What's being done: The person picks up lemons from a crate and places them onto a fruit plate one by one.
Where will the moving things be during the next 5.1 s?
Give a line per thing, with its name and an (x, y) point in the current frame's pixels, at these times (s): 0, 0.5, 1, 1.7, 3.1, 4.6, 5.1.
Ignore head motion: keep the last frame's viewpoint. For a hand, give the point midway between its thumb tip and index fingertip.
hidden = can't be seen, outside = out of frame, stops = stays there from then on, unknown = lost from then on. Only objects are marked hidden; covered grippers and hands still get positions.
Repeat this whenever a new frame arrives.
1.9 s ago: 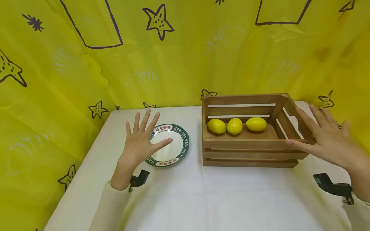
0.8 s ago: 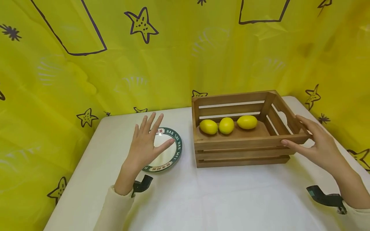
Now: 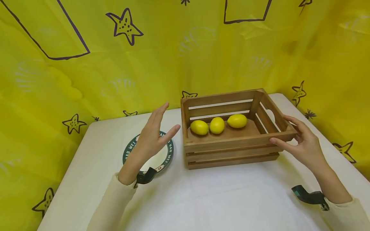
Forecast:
yellow lemon: (237, 121) (237, 121) (237, 121) (237, 121) (237, 121) (241, 124) (242, 127)
left hand: (175, 115) (190, 101) (206, 89) (228, 76) (264, 93) (248, 125) (249, 127)

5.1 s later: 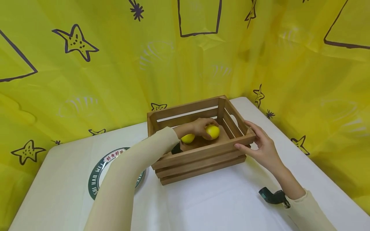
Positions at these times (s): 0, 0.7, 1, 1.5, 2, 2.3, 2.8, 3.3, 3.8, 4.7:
yellow lemon: (212, 132) (215, 129) (217, 126) (216, 115) (207, 109) (197, 106) (176, 108) (151, 115) (135, 130) (118, 168)
left hand: (217, 132) (221, 128) (223, 126) (223, 114) (216, 108) (207, 105) (186, 107) (161, 113) (143, 128) (125, 168)

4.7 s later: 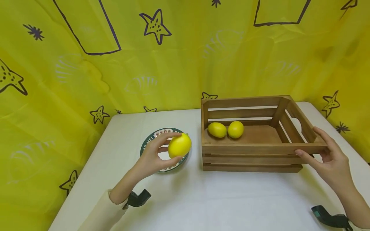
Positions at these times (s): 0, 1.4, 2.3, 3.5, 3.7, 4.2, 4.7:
yellow lemon: (180, 146) (170, 158) (168, 154) (174, 156) stops
left hand: (183, 148) (176, 158) (175, 150) (199, 127) (204, 120) (220, 105) (230, 86)

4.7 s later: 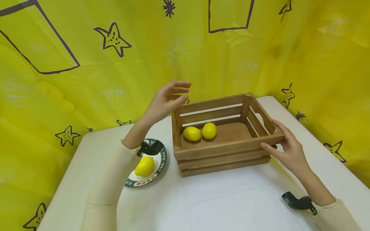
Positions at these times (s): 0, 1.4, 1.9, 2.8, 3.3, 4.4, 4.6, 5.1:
yellow lemon: (209, 131) (209, 131) (209, 131) (209, 133) (211, 136) (212, 138) (212, 138) (220, 130)
left hand: (191, 91) (227, 100) (222, 114) (216, 131) (217, 135) (218, 139) (219, 139) (226, 130)

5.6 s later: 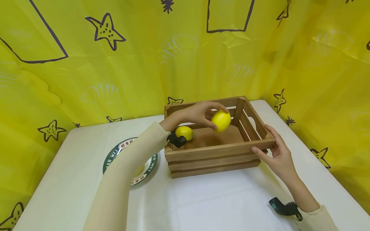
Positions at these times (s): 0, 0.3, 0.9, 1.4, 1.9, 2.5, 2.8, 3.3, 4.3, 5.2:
yellow lemon: (220, 121) (222, 117) (213, 110) (189, 111) (159, 118) (141, 130) (139, 138) (140, 148) (143, 151) (143, 151)
left hand: (225, 121) (227, 118) (220, 112) (197, 113) (166, 118) (147, 130) (144, 138) (146, 146) (144, 139) (160, 118)

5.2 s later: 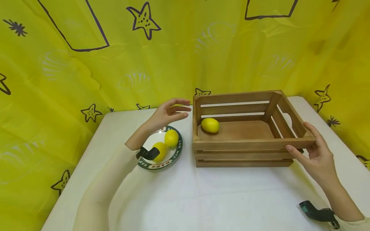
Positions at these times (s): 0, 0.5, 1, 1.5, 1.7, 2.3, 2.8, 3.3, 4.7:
yellow lemon: (210, 125) (210, 125) (210, 125) (210, 125) (210, 125) (211, 127) (213, 128) (217, 126) (225, 113)
left hand: (190, 109) (210, 108) (227, 112) (231, 117) (230, 119) (222, 127) (223, 128) (226, 127) (231, 111)

